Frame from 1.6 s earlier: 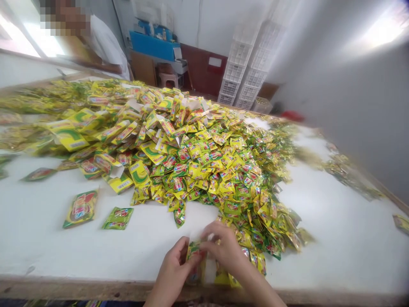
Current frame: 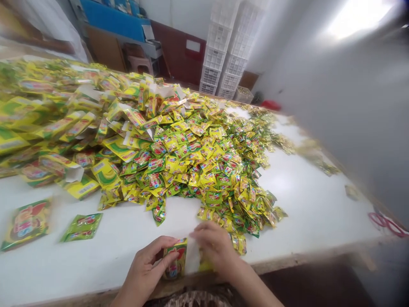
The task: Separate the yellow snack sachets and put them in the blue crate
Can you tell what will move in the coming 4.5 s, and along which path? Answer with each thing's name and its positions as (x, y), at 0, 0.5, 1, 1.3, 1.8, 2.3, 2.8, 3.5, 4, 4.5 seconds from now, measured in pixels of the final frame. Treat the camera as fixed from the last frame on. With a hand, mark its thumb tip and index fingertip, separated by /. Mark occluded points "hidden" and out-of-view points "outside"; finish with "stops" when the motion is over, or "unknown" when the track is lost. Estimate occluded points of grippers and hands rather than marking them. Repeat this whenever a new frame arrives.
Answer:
small yellow-green snack carton: (27, 223) (27, 223) (27, 223) (27, 223) (27, 223) (43, 227) (175, 227) (178, 243) (175, 261) (174, 261)
green and yellow snack sachet bunch: hidden (185, 224) (202, 225) (188, 236) (187, 236) (185, 236) (184, 214) (179, 223) hidden hidden
right hand: (203, 239)/(194, 237) (184, 233)/(189, 217) (199, 229)/(201, 224) (194, 238)/(190, 234) unknown

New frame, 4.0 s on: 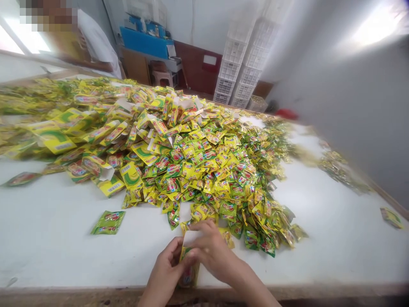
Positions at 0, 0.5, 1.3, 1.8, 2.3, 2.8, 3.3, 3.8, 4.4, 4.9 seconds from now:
small yellow-green snack carton: (131, 176) (131, 176) (131, 176) (131, 176) (131, 176) (122, 203) (174, 226) (186, 228) stops
small yellow-green snack carton: (111, 186) (111, 186) (111, 186) (111, 186) (111, 186) (86, 198) (83, 191) stops
green and yellow snack sachet bunch: hidden hidden hidden (207, 208) (194, 217) (201, 234) (194, 215) (202, 220) stops
left hand: (195, 251)/(194, 243) (184, 246)/(186, 241) (189, 259)/(199, 251) unknown
right hand: (193, 246)/(190, 246) (195, 245)/(191, 244) (222, 235)/(210, 221) (207, 210)/(205, 202) (197, 221)/(199, 219) (203, 234)/(199, 229) (192, 216)/(192, 210) (204, 216)/(204, 212) (198, 222)/(200, 216) (201, 221)/(198, 220)

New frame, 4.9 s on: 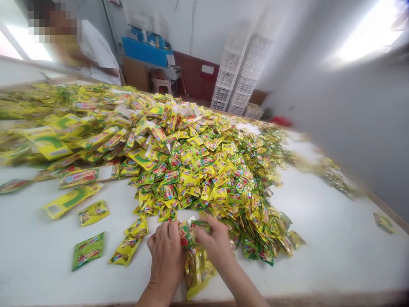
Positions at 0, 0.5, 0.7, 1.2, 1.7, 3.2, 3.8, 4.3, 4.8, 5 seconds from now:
small yellow-green snack carton: (183, 235) (175, 247) (173, 265) (164, 279) (163, 283) (164, 288) hidden hidden hidden hidden
small yellow-green snack carton: (81, 177) (81, 177) (81, 177) (81, 177) (81, 177) (81, 177) (81, 177) (81, 177) (92, 194) (118, 249)
green and yellow snack sachet bunch: (199, 229) (185, 239) (182, 246) (165, 259) hidden hidden hidden hidden hidden hidden
green snack sachet: (88, 251) (88, 251) (88, 251) (88, 251) (88, 251) (88, 251) (70, 265) (110, 262) (107, 265) (142, 235)
yellow snack sachet: (125, 251) (125, 251) (125, 251) (125, 251) (125, 251) (125, 251) (119, 260) (114, 269) (108, 271) (120, 258)
left hand: (179, 235)/(181, 225) (185, 248)/(176, 234) (186, 259)/(177, 250) (170, 267)/(170, 261) (172, 270)/(171, 262) (172, 273)/(178, 264) unknown
right hand: (199, 229)/(196, 228) (187, 243)/(180, 230) (181, 252)/(180, 238) (168, 257)/(168, 250) (164, 273)/(163, 275) (175, 276)/(174, 269) (66, 281)/(65, 268) (122, 261)/(122, 250) (120, 271)/(115, 254) (139, 240)/(142, 228)

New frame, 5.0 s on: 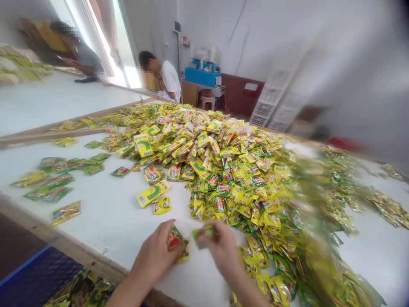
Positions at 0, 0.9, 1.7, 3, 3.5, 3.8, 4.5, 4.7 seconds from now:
small yellow-green snack carton: (174, 240) (222, 261) (229, 300) (229, 299) hidden hidden hidden hidden
small yellow-green snack carton: (174, 172) (174, 172) (174, 172) (174, 172) (174, 172) (174, 172) (175, 173) (174, 190)
green snack sachet: (204, 236) (233, 246) hidden hidden hidden hidden hidden hidden
green snack sachet: hidden hidden hidden hidden (224, 185) (185, 241) (190, 255) (214, 241)
yellow snack sachet: (182, 253) (182, 253) (182, 253) (182, 253) (182, 253) (182, 253) (188, 260) hidden
left hand: (177, 239)/(175, 220) (235, 263)/(230, 252) (234, 274)/(236, 273) (231, 291)/(235, 285) unknown
right hand: (199, 240)/(201, 228) (240, 257)/(226, 237) (240, 269)/(236, 268) (245, 298)/(238, 286) (219, 202)/(217, 193) (188, 236)/(194, 233) (190, 260)/(194, 256) (210, 240)/(211, 233)

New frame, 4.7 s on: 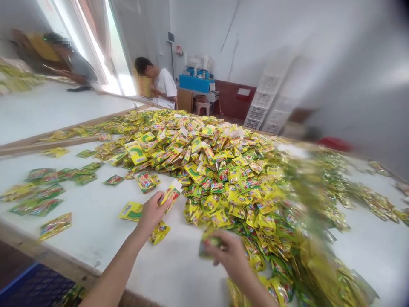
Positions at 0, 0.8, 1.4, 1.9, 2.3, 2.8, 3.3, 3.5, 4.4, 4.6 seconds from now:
small yellow-green snack carton: (169, 196) (226, 268) (228, 302) (228, 299) (228, 303) (183, 277) hidden hidden hidden hidden
green snack sachet: (210, 246) (243, 253) hidden hidden hidden hidden hidden hidden hidden hidden
green snack sachet: (216, 239) (216, 239) (216, 239) (216, 239) (216, 239) (218, 241) (212, 263) (221, 262) (215, 281) (223, 265)
left hand: (173, 198)/(170, 199) (232, 270)/(230, 268) (223, 273)/(229, 265) (226, 274)/(224, 264) (224, 292)/(227, 278) (180, 265)/(178, 249) (175, 272)/(173, 262) (222, 259)/(220, 273) (217, 260)/(215, 273) (224, 265)/(224, 265)
right hand: (206, 244)/(207, 238) (243, 261)/(235, 257) (243, 271)/(238, 266) (232, 271)/(227, 268) (233, 292)/(232, 280) (222, 249)/(219, 233) (206, 272)/(208, 263) (225, 277)/(222, 256) (223, 273)/(219, 260) (228, 255)/(229, 250)

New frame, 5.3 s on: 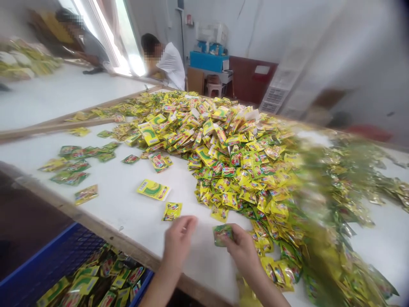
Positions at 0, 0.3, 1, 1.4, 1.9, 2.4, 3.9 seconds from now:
small yellow-green snack carton: (153, 189) (153, 189) (153, 189) (156, 190) (236, 250) (244, 278) (239, 273)
green snack sachet: (222, 235) (210, 227) (214, 231) (207, 286) (246, 230) (251, 262) hidden
yellow snack sachet: (173, 211) (190, 221) (210, 237) hidden hidden hidden hidden
left hand: (196, 221)/(195, 224) (188, 222)/(184, 223) (211, 239)/(215, 234) (151, 194)/(164, 182) (239, 250)/(240, 245) (252, 272)/(247, 268) (235, 248)/(233, 241)
right hand: (220, 237)/(222, 237) (207, 232)/(208, 228) (213, 240)/(214, 226) (213, 285)/(210, 282) (245, 233)/(241, 225) (253, 267)/(245, 265) (241, 248)/(237, 249)

